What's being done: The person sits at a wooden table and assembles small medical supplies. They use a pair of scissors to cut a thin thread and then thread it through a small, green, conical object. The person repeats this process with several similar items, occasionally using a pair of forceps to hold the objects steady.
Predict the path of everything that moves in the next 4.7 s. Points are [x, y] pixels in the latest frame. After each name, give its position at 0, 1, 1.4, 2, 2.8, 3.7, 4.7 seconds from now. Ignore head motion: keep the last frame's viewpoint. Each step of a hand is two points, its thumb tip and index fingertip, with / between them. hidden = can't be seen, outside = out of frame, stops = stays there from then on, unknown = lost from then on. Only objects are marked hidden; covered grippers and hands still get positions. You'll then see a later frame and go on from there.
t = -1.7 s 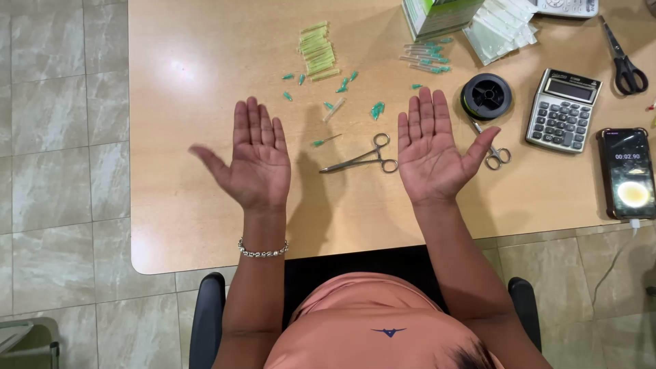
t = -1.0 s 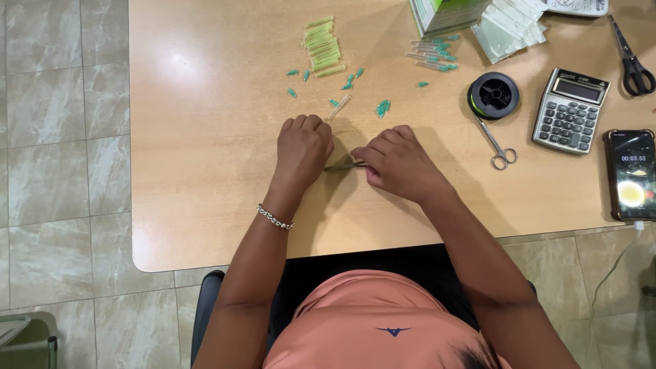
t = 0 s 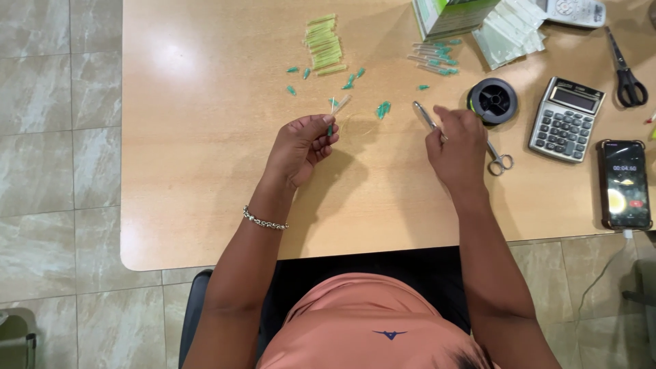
needle with green hub: [331, 121] [352, 104] [368, 110] [336, 94] [319, 86] [339, 95] [346, 100]
thin yellow-green thread: hidden hidden hidden hidden hidden [393, 160] [359, 121]
left hand: [331, 118]/[333, 121] [351, 101]/[353, 105] [366, 115]/[365, 118] [335, 95]/[335, 90] [319, 87]/[316, 86] [340, 97]/[335, 96] [348, 101]/[343, 98]
right hand: [439, 132]/[436, 109] [351, 123]/[358, 105] [377, 101]/[374, 97] [352, 121]/[364, 100] [431, 70]/[434, 75] [367, 108]/[380, 82] [357, 131]/[362, 122]

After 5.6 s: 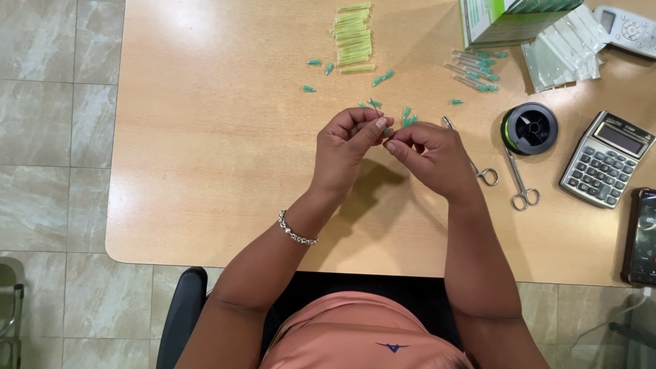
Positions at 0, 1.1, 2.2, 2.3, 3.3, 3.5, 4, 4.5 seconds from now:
needle with green hub: [380, 121] [388, 129] [400, 134] [400, 134] [398, 134] [398, 134] [397, 133] [392, 130]
left hand: [384, 120]/[380, 114] [391, 130]/[386, 123] [400, 141]/[394, 126] [400, 141]/[395, 126] [404, 142]/[394, 127] [404, 142]/[393, 128] [402, 141]/[393, 126] [398, 138]/[387, 123]
right hand: [391, 145]/[393, 148] [387, 160]/[391, 156] [389, 163]/[395, 163] [389, 163]/[395, 162] [391, 168]/[397, 165] [391, 169]/[398, 166] [392, 170]/[397, 167] [393, 161]/[399, 164]

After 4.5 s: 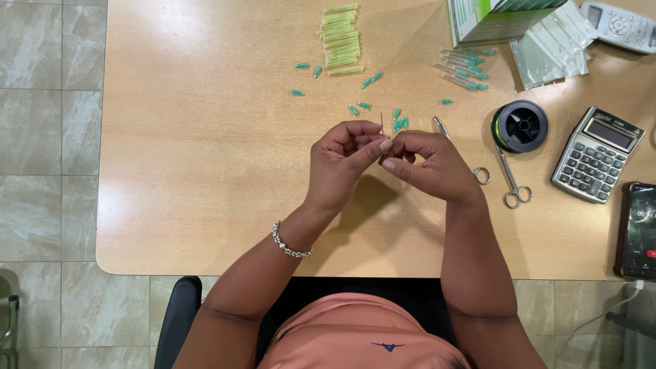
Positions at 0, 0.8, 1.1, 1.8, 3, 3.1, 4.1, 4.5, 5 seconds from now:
steel forceps: [457, 153] [457, 153] [457, 153] [455, 159] [374, 151] [370, 155] [379, 150] [378, 152] [376, 155]
needle with green hub: [382, 133] [383, 137] [395, 147] [337, 106] [341, 95] [341, 100] [368, 113] [368, 115] [371, 119]
left hand: [388, 142]/[377, 127] [390, 144]/[379, 121] [402, 162]/[391, 135] [338, 107]/[330, 101] [340, 102]/[337, 92] [339, 109]/[337, 100] [359, 126]/[357, 114] [359, 123]/[357, 117] [360, 124]/[360, 126]
right hand: [385, 164]/[391, 167] [395, 152]/[394, 148] [396, 146]/[398, 143] [460, 199]/[481, 178] [364, 205]/[362, 176] [359, 212]/[363, 187] [364, 198]/[378, 187] [364, 199]/[378, 188] [362, 203]/[375, 192]

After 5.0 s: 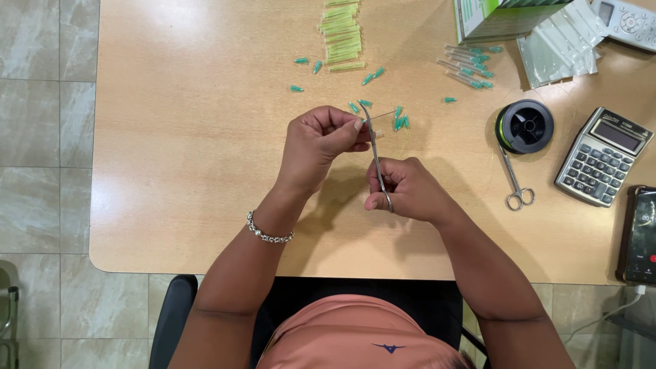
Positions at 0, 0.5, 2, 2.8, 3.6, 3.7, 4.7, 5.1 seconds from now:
steel forceps: [376, 156] [376, 156] [377, 155] [375, 155] [386, 224] [390, 223] [391, 217] [391, 217]
needle with green hub: [372, 119] [372, 118] [374, 117] [375, 119] [360, 105] [365, 113] [422, 168] hidden
thin yellow-green thread: hidden hidden hidden hidden [392, 160] [376, 178] [419, 144] hidden
left hand: [361, 124]/[361, 125] [359, 124]/[359, 125] [360, 120]/[364, 124] [366, 123]/[367, 122] [344, 110]/[356, 104] [350, 116]/[362, 109] [405, 170]/[409, 174] [394, 156]/[399, 159]
right hand: [361, 204]/[375, 192] [360, 205]/[375, 193] [368, 204]/[376, 198] [358, 200]/[374, 194] [402, 263]/[411, 210] [409, 262]/[415, 207] [424, 169]/[423, 167] [526, 153]/[525, 156]

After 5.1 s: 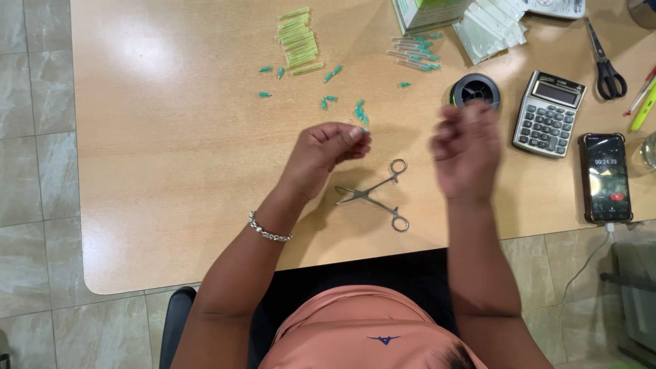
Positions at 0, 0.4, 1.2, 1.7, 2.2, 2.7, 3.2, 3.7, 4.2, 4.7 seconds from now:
thin yellow-green thread: hidden hidden hidden hidden hidden hidden hidden [365, 86] [356, 115] [341, 84]
left hand: [359, 131]/[365, 135] [279, 87]/[287, 88] [158, 72]/[158, 68] [349, 120]/[338, 102] [356, 134]/[353, 130] [350, 125]/[347, 122] [352, 132]/[351, 134] [326, 111]/[325, 110] [328, 114]/[326, 114] [333, 115]/[332, 115]
right hand: [472, 110]/[472, 112] [617, 51]/[614, 45] [621, 90]/[623, 79] [371, 112]/[376, 109] [353, 140]/[359, 134] [355, 126]/[358, 123] [362, 129]/[366, 130] [406, 91]/[406, 81] [378, 130]/[379, 126] [396, 220]/[387, 182]

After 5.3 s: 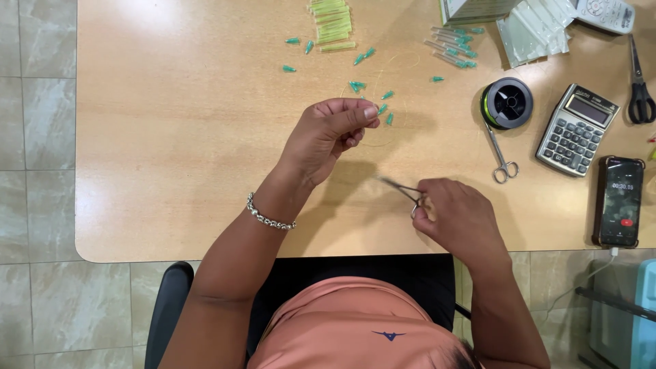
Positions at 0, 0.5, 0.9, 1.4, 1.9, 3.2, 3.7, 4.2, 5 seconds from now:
steel forceps: [406, 192] [404, 156] stops
thin yellow-green thread: [383, 72] [341, 95] hidden hidden hidden hidden hidden hidden hidden
left hand: [376, 113]/[374, 109] [396, 134]/[392, 125] [396, 138]/[394, 129] [397, 141]/[396, 131] [392, 142]/[393, 131] [391, 141]/[395, 131] stops
right hand: [421, 210]/[422, 187] [433, 213]/[378, 194] [442, 205]/[380, 192] [441, 203]/[383, 193] [434, 200]/[385, 194] [409, 195]/[398, 207] [450, 196]/[397, 204] [445, 196]/[396, 204] [423, 194]/[398, 206]

